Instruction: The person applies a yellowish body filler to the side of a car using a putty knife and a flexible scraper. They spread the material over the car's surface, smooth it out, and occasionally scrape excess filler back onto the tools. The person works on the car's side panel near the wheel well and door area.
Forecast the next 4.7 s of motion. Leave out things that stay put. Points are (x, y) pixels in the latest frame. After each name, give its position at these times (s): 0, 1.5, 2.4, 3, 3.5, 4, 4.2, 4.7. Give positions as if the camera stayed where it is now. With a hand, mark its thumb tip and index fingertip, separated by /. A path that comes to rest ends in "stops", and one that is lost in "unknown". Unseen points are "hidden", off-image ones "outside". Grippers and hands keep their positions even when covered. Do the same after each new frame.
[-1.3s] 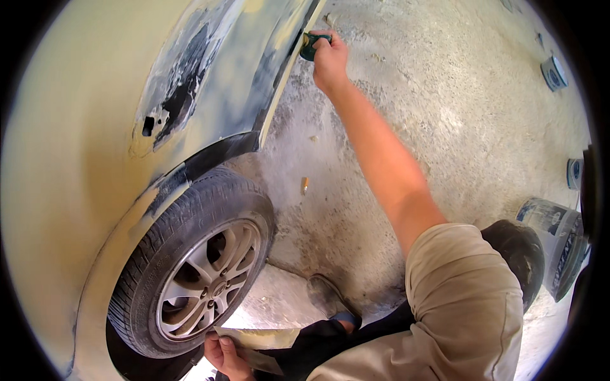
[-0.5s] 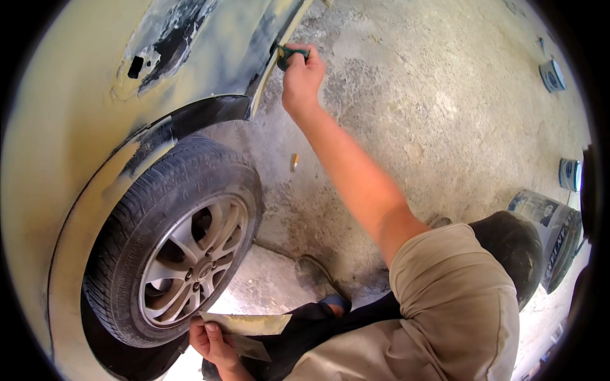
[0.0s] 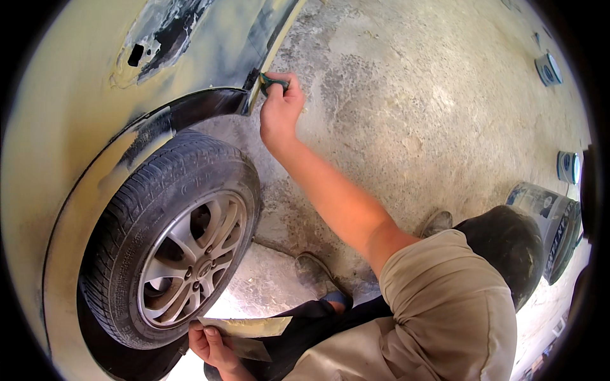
teal flexible rubber spreader: (273, 84) (308, 82) outside outside (312, 4) (287, 47) (276, 67) (258, 122)
wide putty knife coated with yellow filler: (246, 327) (266, 313) (270, 281) (261, 290) (260, 300) (258, 318) (263, 319) (273, 327)
wide gray metal putty knife: (249, 349) (267, 339) (273, 314) (266, 322) (268, 332) (265, 345) (267, 345) (274, 349)
left hand: (207, 329)/(214, 328) (213, 313)/(218, 310) (225, 271)/(231, 289) (220, 282)/(225, 298) (218, 294)/(226, 309) (213, 320)/(218, 319) (216, 320)/(222, 318) (219, 333)/(225, 327)
right hand: (273, 86)/(267, 78) (308, 83)/(305, 72) outside outside (314, 4)/outside (288, 48)/(287, 38) (280, 68)/(277, 59) (258, 124)/(256, 113)

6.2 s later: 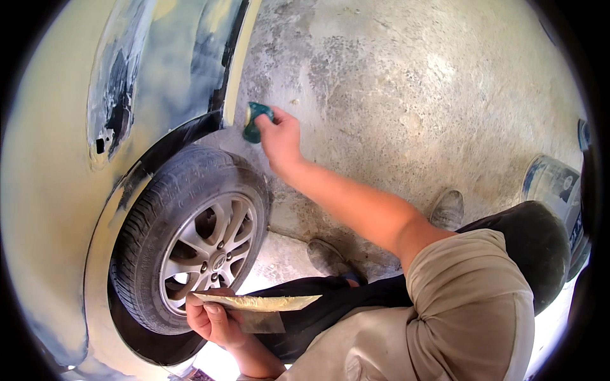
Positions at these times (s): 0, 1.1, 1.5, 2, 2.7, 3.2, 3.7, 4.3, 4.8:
teal flexible rubber spreader: (256, 121) (225, 144) (270, 114) (289, 91) hidden hidden hidden hidden hidden
wide putty knife coated with yellow filler: (257, 303) (257, 305) (264, 300) (267, 288) hidden hidden hidden hidden hidden
left hand: (204, 307)/(215, 299) (204, 307)/(214, 301) (211, 302)/(223, 297) (212, 282)/(222, 277) unknown
right hand: (257, 118)/(250, 112) (234, 136)/(227, 129) (275, 106)/(268, 101) (300, 82)/(298, 80) unknown

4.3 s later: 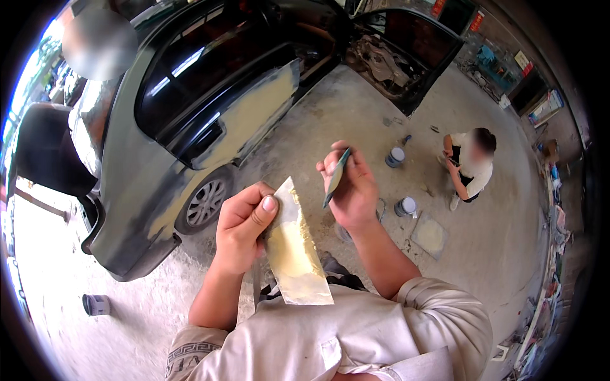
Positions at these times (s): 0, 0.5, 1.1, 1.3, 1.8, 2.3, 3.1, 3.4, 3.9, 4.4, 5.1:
teal flexible rubber spreader: (336, 175) (360, 155) (345, 175) (331, 179) (334, 167) (322, 193) (344, 174) (339, 188) (334, 173) (337, 192) (338, 185)
wide putty knife coated with yellow filler: (295, 248) (332, 247) (333, 258) (321, 258) (308, 230) (305, 234) (312, 235) (313, 240) (299, 243) (288, 248) (285, 256)
wide gray metal putty knife: (256, 283) (287, 287) hidden hidden hidden (271, 286) (274, 284) (274, 286) (267, 280) (240, 271) (240, 269)
left hand: (271, 193)/(277, 213) (314, 199)/(317, 216) (317, 206)/(320, 223) (297, 206)/(302, 223) (274, 196)/(278, 209) (273, 200)/(274, 213) (285, 196)/(284, 209) (290, 198)/(286, 215) (281, 200)/(279, 213) (301, 211)/(294, 213) (300, 214)/(294, 219)
right hand: (350, 158)/(332, 145) (372, 135)/(349, 109) (366, 156)/(334, 131) (346, 171)/(328, 155) (365, 166)/(355, 142) (336, 207)/(332, 179) (376, 173)/(367, 150) (359, 197)/(355, 173) (358, 166)/(349, 153) (358, 186)/(347, 172) (362, 171)/(351, 157)

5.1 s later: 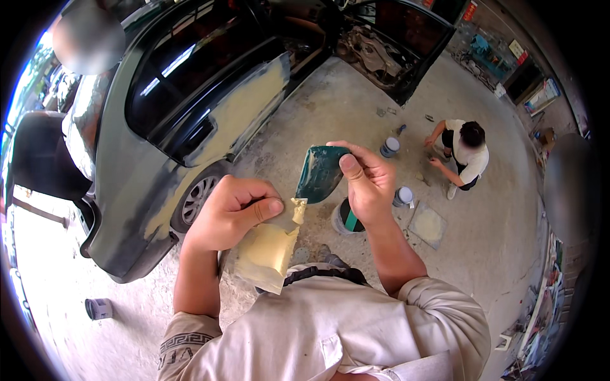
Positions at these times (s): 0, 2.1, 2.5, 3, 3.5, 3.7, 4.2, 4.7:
teal flexible rubber spreader: (321, 173) (326, 153) (326, 165) (309, 207) (336, 192) (326, 201) (346, 192) (258, 266)
wide putty knife coated with yellow filler: (269, 248) (284, 218) (290, 213) (280, 217) (285, 227) (282, 226) (274, 225) (286, 228)
wide gray metal putty knife: (224, 262) hidden (266, 262) (261, 263) (255, 265) (253, 265) (244, 261) (247, 265)
left hand: (282, 205)/(277, 210) (260, 174)/(262, 192) (259, 176)/(263, 192) (245, 173)/(251, 190) (265, 173)/(273, 192) (262, 172)/(271, 191) (267, 169)/(272, 190) (272, 177)/(277, 194)
right hand: (345, 158)/(334, 145) (353, 158)/(345, 144) (355, 177)/(356, 160) (326, 204)/(326, 192) (344, 187)/(339, 175) (330, 200)/(328, 189) (333, 187)/(317, 201) (314, 180)/(300, 191)

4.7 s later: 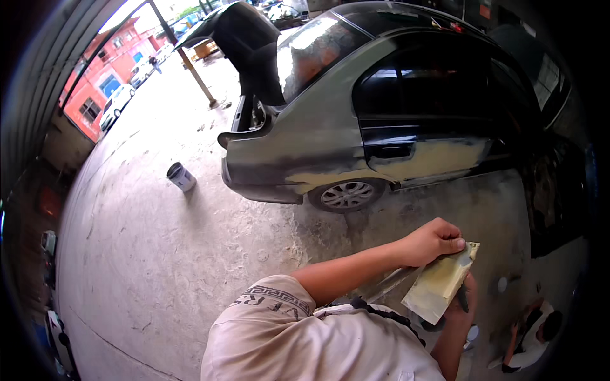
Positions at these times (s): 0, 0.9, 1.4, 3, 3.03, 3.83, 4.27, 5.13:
teal flexible rubber spreader: (463, 298) (435, 267) (397, 274) (396, 285) stops
wide putty knife coated with yellow filler: (440, 283) (407, 260) (375, 249) (369, 224) (368, 223) (343, 209) (368, 208) (387, 197)
wide gray metal putty knife: (389, 284) (360, 283) (333, 278) hidden hidden hidden (367, 241) (445, 240)
left hand: (465, 243)/(454, 255) (415, 216)/(416, 231) (379, 205)/(381, 220) (349, 193)/(358, 200) (347, 193)/(356, 200) (308, 194)/(320, 202) (326, 193)/(338, 200) (348, 202)/(354, 189)
right hand: (466, 264)/(452, 263) (442, 239)/(434, 239) (405, 268)/(406, 262) (417, 340)/(423, 332) (420, 341)/(427, 332) (400, 274)/(389, 277) (390, 250)/(372, 257) (459, 236)/(455, 233)

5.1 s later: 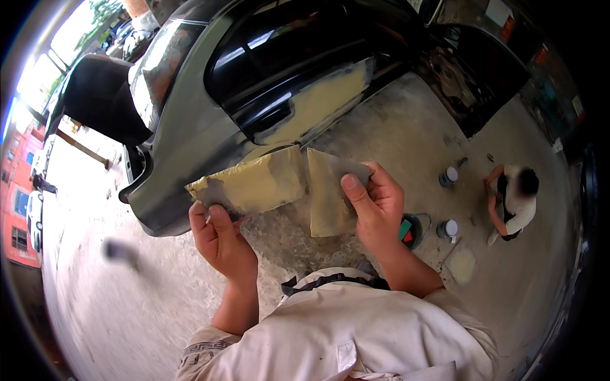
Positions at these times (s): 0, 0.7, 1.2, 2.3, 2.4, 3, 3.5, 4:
wide putty knife coated with yellow filler: (250, 182) (281, 192) (298, 199) (298, 211) (298, 213) (289, 229) (367, 271) (328, 260)
wide gray metal putty knife: (335, 191) (336, 196) (339, 188) (353, 154) (328, 206) (332, 218) (384, 199) (344, 210)
left hand: (211, 210)/(214, 192) (266, 215)/(259, 194) (297, 214)/(290, 196) (253, 203)/(266, 193) (255, 206)/(266, 196) (246, 221)/(248, 205) (351, 235)/(361, 234) (300, 220)/(311, 217)
right hand: (349, 180)/(345, 177) (346, 181)/(345, 184) (354, 169)/(350, 173) (388, 169)/(375, 147) (356, 218)/(342, 192) (345, 239)/(333, 221) (372, 193)/(356, 175) (344, 230)/(337, 197)

